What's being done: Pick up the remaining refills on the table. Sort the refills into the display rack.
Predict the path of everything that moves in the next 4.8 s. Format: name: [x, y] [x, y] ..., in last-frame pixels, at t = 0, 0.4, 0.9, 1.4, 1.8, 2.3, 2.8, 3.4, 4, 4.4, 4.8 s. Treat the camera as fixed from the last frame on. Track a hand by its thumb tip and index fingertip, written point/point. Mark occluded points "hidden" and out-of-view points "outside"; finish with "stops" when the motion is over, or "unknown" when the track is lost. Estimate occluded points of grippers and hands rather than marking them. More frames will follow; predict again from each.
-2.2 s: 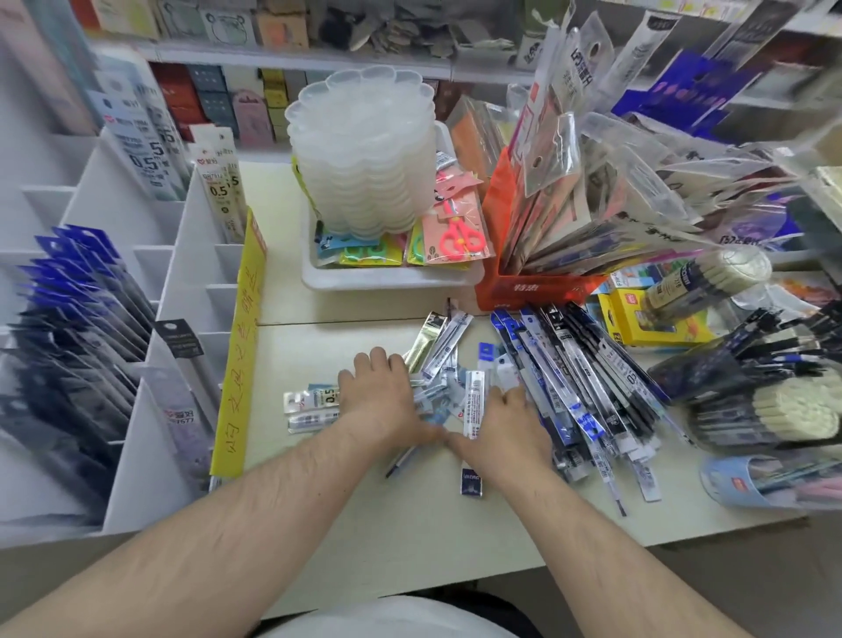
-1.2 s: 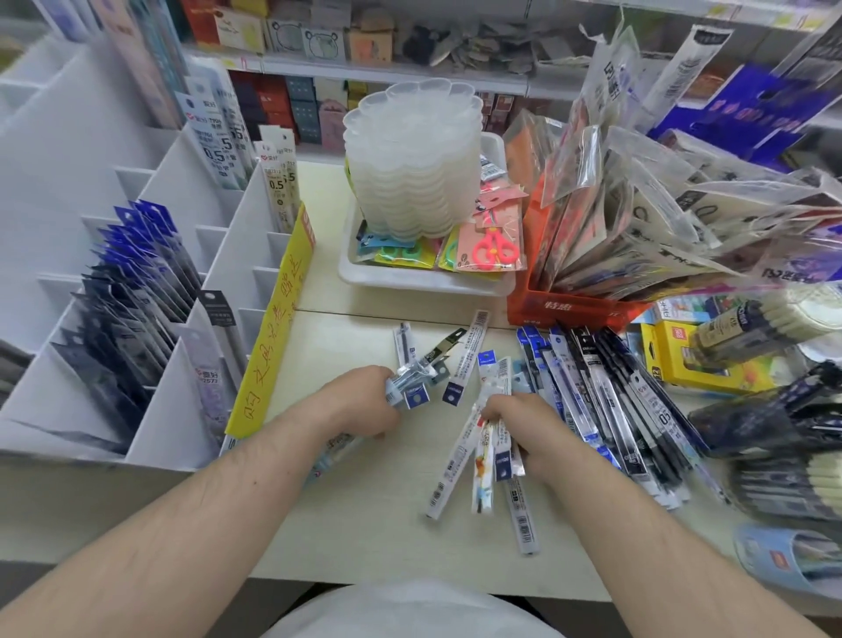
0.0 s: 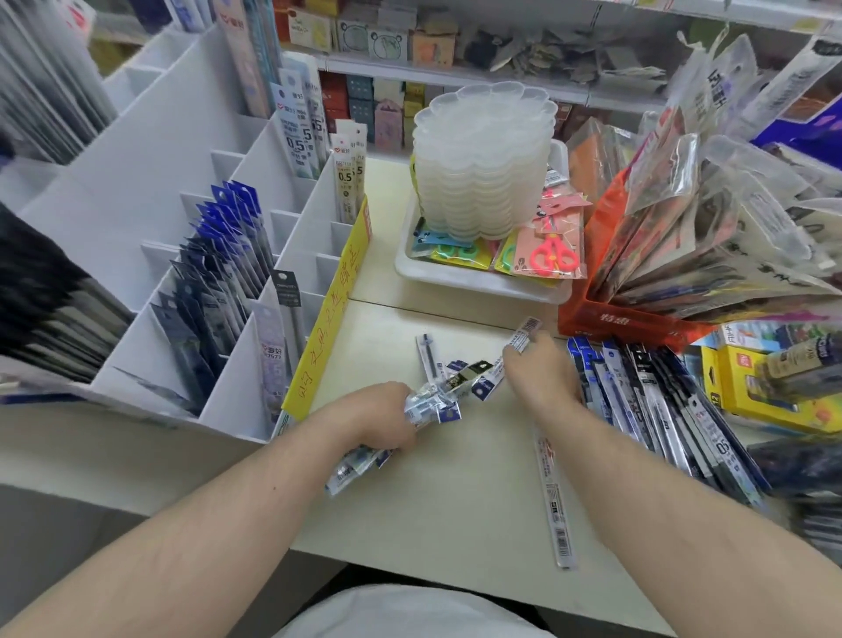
bundle of assorted pen refills: [405, 421] [371, 423] [383, 421] [438, 369] [431, 351] [439, 335] [425, 367] [429, 340] [374, 319] [334, 326] [331, 331]
small bunch of clear-sleeved refills: [553, 493] [553, 493] [553, 493] [550, 486] [541, 439] [519, 351] [478, 376] hidden hidden hidden hidden
clear refill packet with navy tab: [508, 358] [509, 362] [495, 335] hidden hidden hidden hidden hidden hidden hidden hidden
pair of navy-tab refill packets: hidden hidden hidden hidden hidden hidden hidden hidden [408, 334] [438, 296] [391, 337]
left hand: [403, 437]/[408, 417] [383, 427]/[389, 407] [397, 419]/[406, 404] [458, 398]/[460, 367] [464, 358]/[455, 343] [468, 354]/[458, 332] [450, 381]/[440, 362] [474, 333]/[466, 331] [416, 303]/[424, 296] [370, 317]/[368, 287] [378, 320]/[358, 300]
right hand: [510, 347]/[526, 337] [508, 366]/[515, 355] [484, 329]/[484, 333] [544, 470]/[553, 459] [520, 421]/[519, 417] [486, 339]/[484, 367] [463, 395]/[459, 394] [429, 372]/[423, 331] [379, 339]/[390, 302] [420, 284]/[400, 305] [383, 319]/[376, 352]

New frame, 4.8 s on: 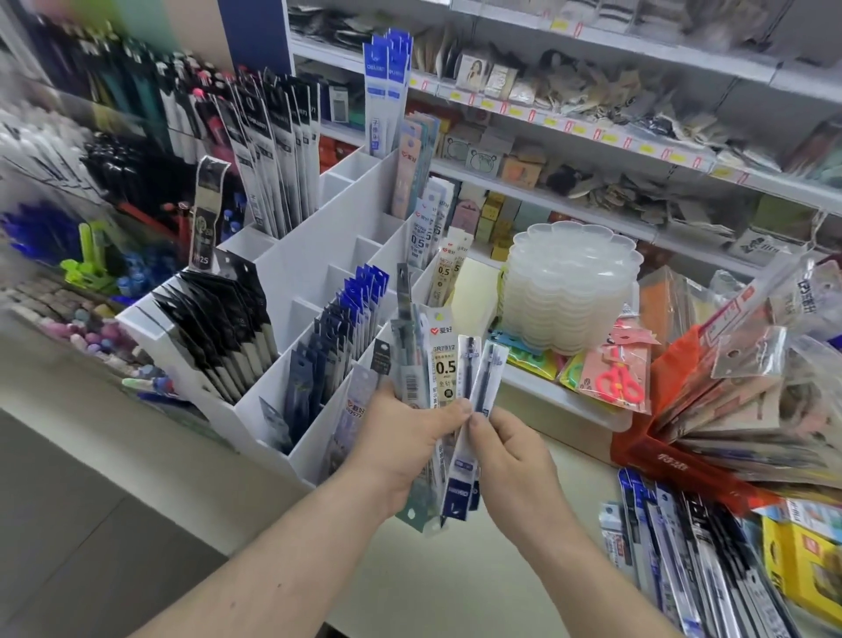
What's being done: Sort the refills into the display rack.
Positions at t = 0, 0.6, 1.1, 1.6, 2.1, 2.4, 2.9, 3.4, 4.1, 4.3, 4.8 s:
bundle of assorted pen refills: [421, 408] [423, 412] [435, 410] [419, 394] [408, 408] [375, 404] [274, 421] [228, 432] [221, 441] [220, 440] [235, 428]
pair of navy-tab refill packets: [474, 428] [477, 426] [486, 420] [530, 411] [493, 404] [469, 376] [456, 347] [376, 337] [349, 352] [340, 353] [330, 386]
cream 0.5 refill packets: [442, 395] [444, 396] [464, 392] [440, 387] [431, 404] [396, 402] [307, 420] [257, 425] [254, 439] [253, 438] [267, 426]
left hand: [467, 410]/[449, 385] [461, 405]/[450, 384] [473, 404]/[476, 386] [456, 368]/[449, 379] [453, 412]/[439, 395] [418, 399]/[417, 390] [329, 416]/[330, 427] [278, 423]/[276, 417] [272, 438]/[264, 425] [269, 434]/[257, 415] [282, 423]/[274, 412]
right hand: [471, 410]/[459, 439] [469, 423]/[452, 415] [478, 410]/[473, 419] [522, 416]/[523, 416] [502, 399]/[490, 383] [476, 368]/[486, 404] [442, 342]/[444, 366] [360, 338]/[364, 354] [337, 348]/[346, 364] [327, 350]/[336, 356] [335, 389]/[336, 410]

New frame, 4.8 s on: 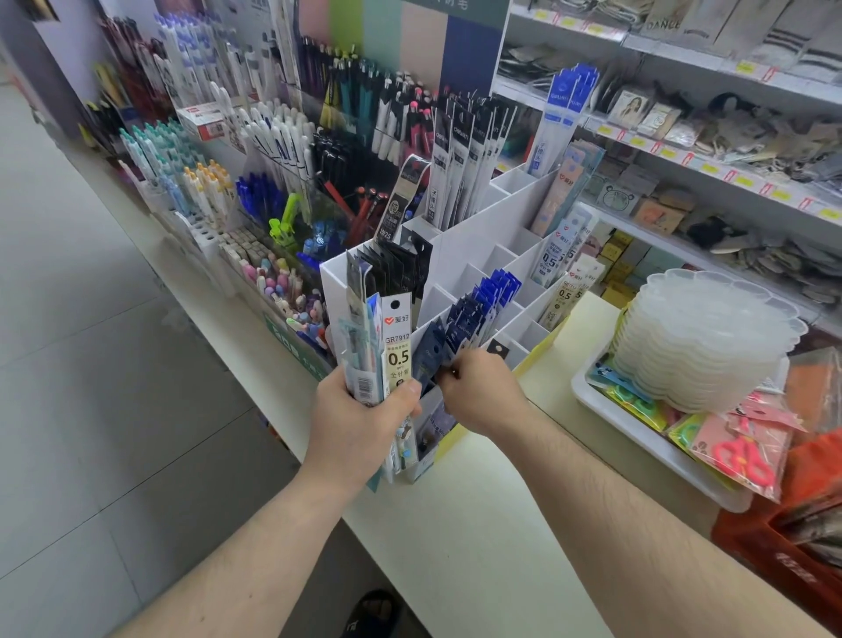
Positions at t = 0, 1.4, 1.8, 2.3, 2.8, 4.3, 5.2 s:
bundle of assorted pen refills: [376, 375] [500, 417] [514, 440] [511, 429] [512, 417] [514, 408] [528, 428]
cream 0.5 refill packets: [400, 381] [603, 407] [588, 430] [602, 440] [625, 423] [613, 435] [594, 404]
navy-tab Deli refill packet: hidden [507, 441] [526, 457] [550, 477] [568, 452] hidden hidden
left hand: [411, 383]/[408, 371] [553, 430]/[547, 413] [556, 467]/[567, 441] [541, 430]/[558, 400] [537, 421]/[558, 394] [560, 415]/[562, 396] [549, 458]/[578, 442]
right hand: [448, 373]/[445, 391] [606, 368]/[596, 370] [529, 399]/[537, 416] [563, 382]/[549, 379] [577, 368]/[573, 377] [605, 378]/[605, 387] [564, 360]/[573, 339]

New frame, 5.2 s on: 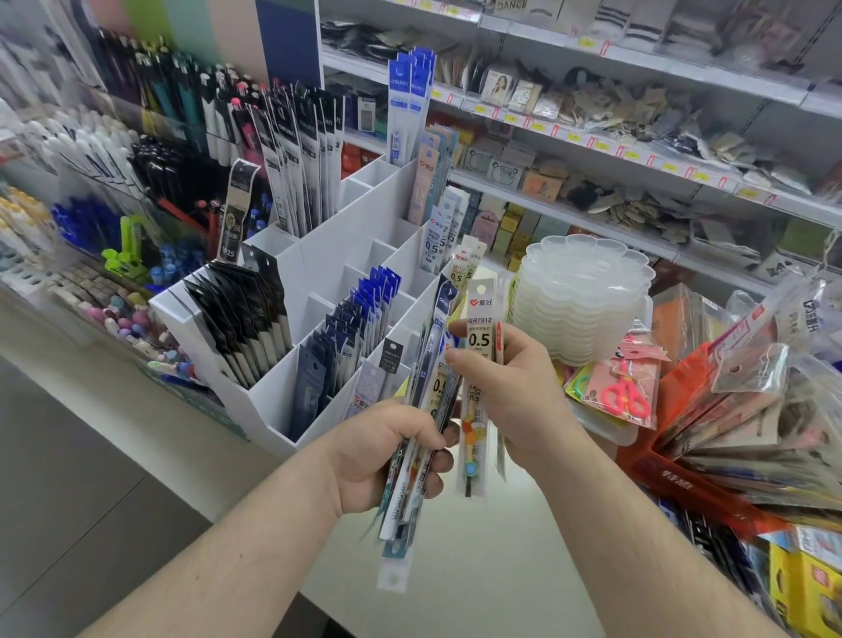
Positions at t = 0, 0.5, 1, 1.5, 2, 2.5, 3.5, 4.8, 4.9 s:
bundle of assorted pen refills: [418, 428] [418, 436] [396, 398] [449, 389] [446, 402] [426, 391] [424, 376] [410, 328] [409, 330]
cream 0.5 refill packets: [478, 388] [495, 383] [618, 353] [627, 374] [540, 382] [485, 365] [477, 360] [456, 247] [457, 246]
left hand: [441, 454]/[468, 430] [463, 429]/[475, 420] [439, 415]/[426, 403] [498, 450]/[499, 414] [492, 396]/[497, 388] [479, 407]/[471, 382] [467, 396]/[470, 374] [445, 340]/[440, 322] [444, 341]/[439, 324]
right hand: [444, 351]/[448, 328] [459, 342]/[470, 345] [560, 301]/[563, 304] [565, 327]/[569, 330] [493, 350]/[520, 353] [552, 359]/[514, 349] [486, 356]/[492, 359] [461, 269]/[457, 274] [466, 269]/[463, 271]

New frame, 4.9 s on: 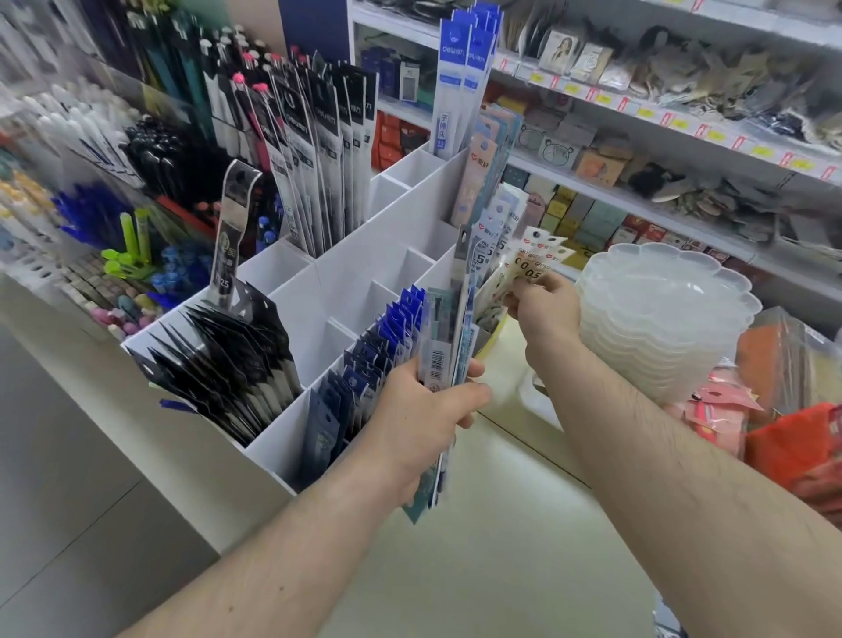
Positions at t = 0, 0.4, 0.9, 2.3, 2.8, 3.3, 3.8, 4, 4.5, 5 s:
bundle of assorted pen refills: [445, 371] [441, 373] [439, 370] [447, 366] [448, 364] [447, 363] [456, 362] [459, 364] [467, 358] [497, 430]
cream 0.5 refill packets: [516, 276] [515, 268] [519, 275] [503, 283] [496, 287] [499, 285] [503, 296] stops
left hand: [488, 389]/[482, 367] [482, 391]/[480, 369] [486, 391]/[482, 370] [490, 387]/[486, 366] [491, 384]/[485, 365] [491, 382]/[488, 363] [501, 382]/[496, 360] [506, 381]/[501, 363] [512, 379]/[505, 359] [539, 451]/[570, 443]
right hand: [516, 284]/[512, 286] [509, 290]/[509, 277] [506, 290]/[508, 287] [497, 289]/[518, 267] [483, 309]/[490, 299] [487, 296]/[489, 305] [501, 268]/[548, 231] [497, 274]/[505, 257] [516, 265]/[531, 235] [525, 392]/[524, 419]

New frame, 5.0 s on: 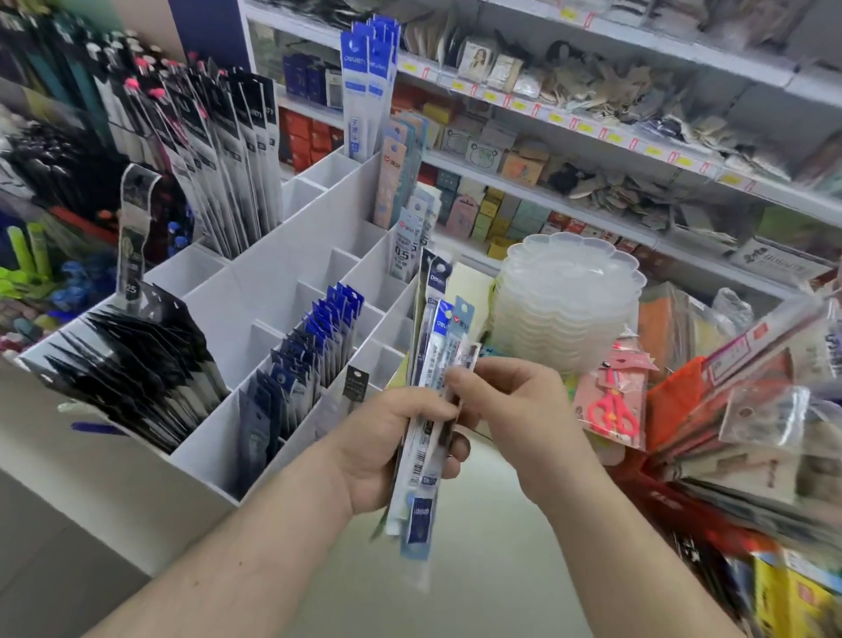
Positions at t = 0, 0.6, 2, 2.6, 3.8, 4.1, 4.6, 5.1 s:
bundle of assorted pen refills: [421, 408] [429, 432] [308, 437] [206, 451] [353, 487] [392, 463] [395, 481] [374, 451]
navy-tab Deli refill packet: [437, 447] [470, 465] [469, 404] [338, 373] hidden hidden hidden hidden
light blue refill packet: [441, 388] [451, 426] hidden hidden [377, 490] [504, 411] [510, 440] [505, 436]
bright blue and white refill packet: [424, 401] [437, 439] hidden hidden [355, 496] [412, 479] [439, 484] [434, 460]
left hand: [459, 422]/[485, 410] [484, 445]/[495, 424] [367, 432]/[360, 434] [267, 448]/[263, 451] [379, 517]/[423, 463] [426, 473]/[463, 450] [441, 448]/[476, 469] [425, 444]/[418, 418]
right hand: [446, 372]/[446, 396] [466, 423]/[459, 422] [475, 385]/[473, 416] [335, 369]/[352, 398] [371, 443]/[380, 441] [514, 376]/[506, 375] [464, 406]/[476, 414] [457, 408]/[459, 420]

